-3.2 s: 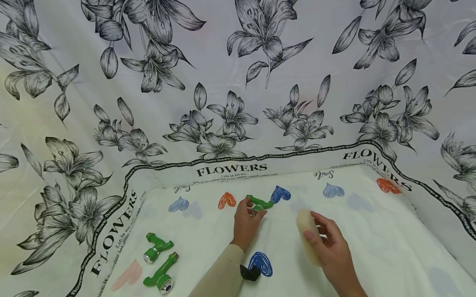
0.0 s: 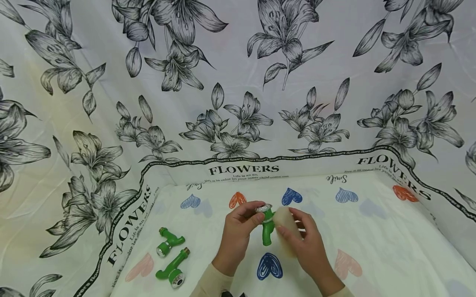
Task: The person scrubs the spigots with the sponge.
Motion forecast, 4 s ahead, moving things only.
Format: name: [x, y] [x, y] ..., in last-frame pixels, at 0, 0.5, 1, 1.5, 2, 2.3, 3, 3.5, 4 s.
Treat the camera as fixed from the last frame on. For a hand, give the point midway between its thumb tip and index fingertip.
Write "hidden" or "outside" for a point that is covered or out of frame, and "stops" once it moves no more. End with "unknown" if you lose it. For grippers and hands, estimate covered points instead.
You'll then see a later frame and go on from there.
beige sponge: [286, 229] [277, 234] [279, 234] [283, 231] [282, 233] [282, 233] [297, 227] [289, 233] [287, 234]
left hand: [260, 210] [258, 208] [259, 210] [261, 212] [256, 210] [253, 210] [260, 219] stops
right hand: [279, 218] [270, 224] [273, 223] [277, 221] [277, 223] [279, 223] [291, 216] [284, 221] [281, 221]

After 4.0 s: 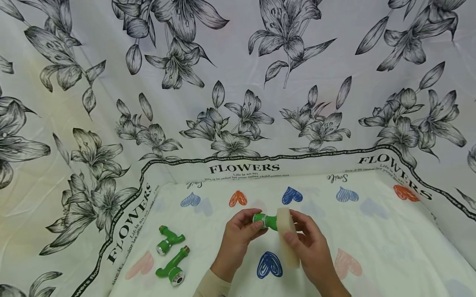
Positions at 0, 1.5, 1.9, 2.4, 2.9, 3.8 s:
left hand: [257, 217] [255, 219] [256, 221] [257, 219] [272, 234] [272, 235]

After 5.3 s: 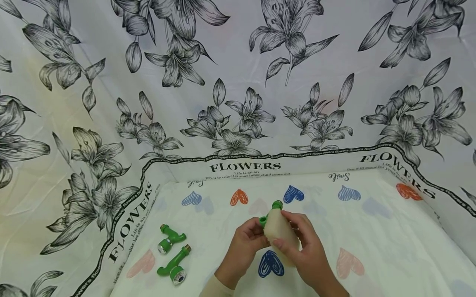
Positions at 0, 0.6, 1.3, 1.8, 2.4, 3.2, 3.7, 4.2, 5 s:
green spigot: [269, 214] [272, 224] [266, 213] [264, 215] [268, 217] [267, 216] [267, 216] [264, 216] [261, 215]
beige sponge: [280, 232] [290, 226] [278, 237] [278, 236] [282, 236] [282, 237] [280, 238] stops
left hand: [267, 234] [271, 234] [264, 224] [262, 224] [264, 226] [264, 227] [262, 224] stops
right hand: [272, 224] [283, 215] [270, 229] [272, 225] stops

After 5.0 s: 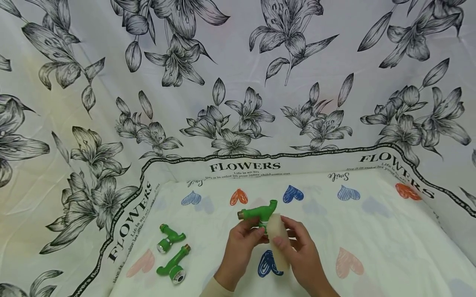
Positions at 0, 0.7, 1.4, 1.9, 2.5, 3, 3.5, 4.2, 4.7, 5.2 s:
green spigot: [261, 214] [261, 215] [255, 219] [257, 220] [255, 218] [257, 220] [257, 220] [257, 222] [255, 221] [245, 217]
left hand: [260, 224] [255, 223] [254, 220] [254, 221] [251, 218] [254, 222] [253, 221] [253, 222] [253, 222] [241, 213]

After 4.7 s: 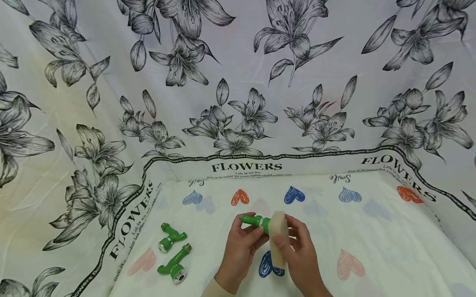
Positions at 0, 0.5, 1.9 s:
green spigot: [257, 221] [247, 217] [207, 228]
left hand: [255, 222] [243, 213] [205, 230]

